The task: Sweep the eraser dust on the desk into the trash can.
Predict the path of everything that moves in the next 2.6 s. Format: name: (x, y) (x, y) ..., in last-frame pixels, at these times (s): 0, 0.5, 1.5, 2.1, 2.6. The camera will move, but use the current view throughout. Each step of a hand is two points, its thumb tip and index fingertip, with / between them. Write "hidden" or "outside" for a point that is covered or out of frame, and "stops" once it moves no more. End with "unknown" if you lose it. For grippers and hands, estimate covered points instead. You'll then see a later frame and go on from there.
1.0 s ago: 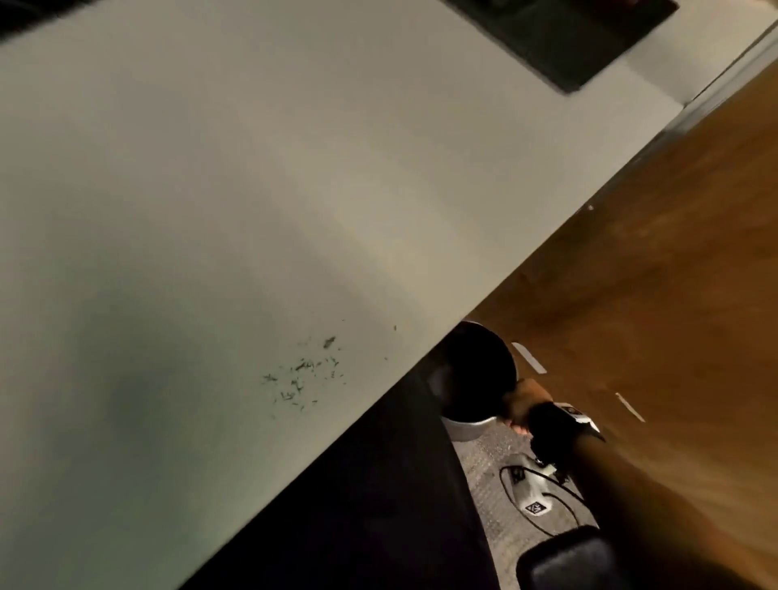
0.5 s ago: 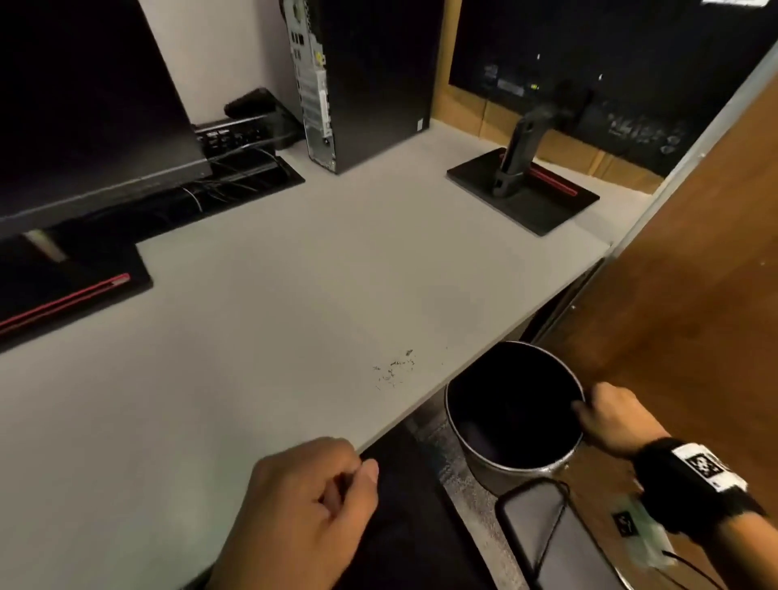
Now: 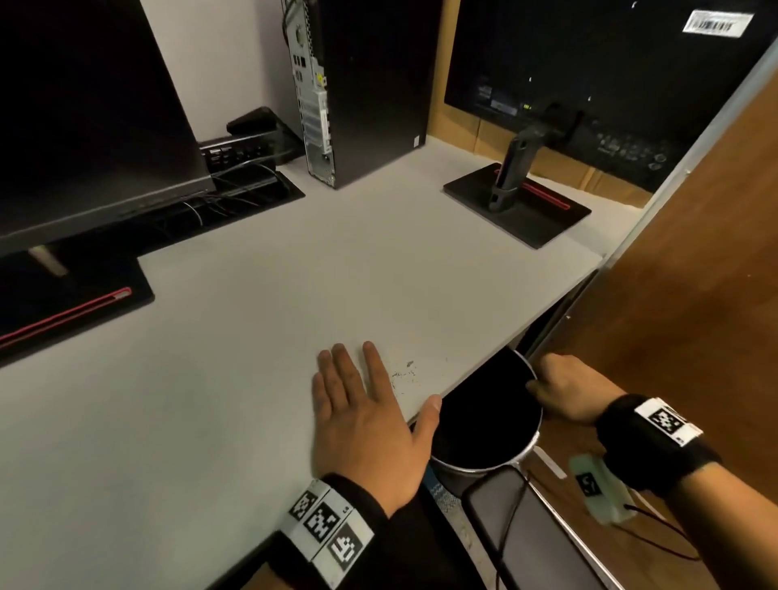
round metal trash can: (486, 420) (488, 442) (499, 450) (501, 449) (492, 441)
left hand: (433, 396)/(362, 341) (470, 384)/(395, 333) (500, 382)/(473, 336) (514, 396)/(488, 346) (475, 376)/(440, 325)
right hand: (529, 382)/(553, 394) (520, 390)/(548, 400) (522, 398)/(542, 412) stops

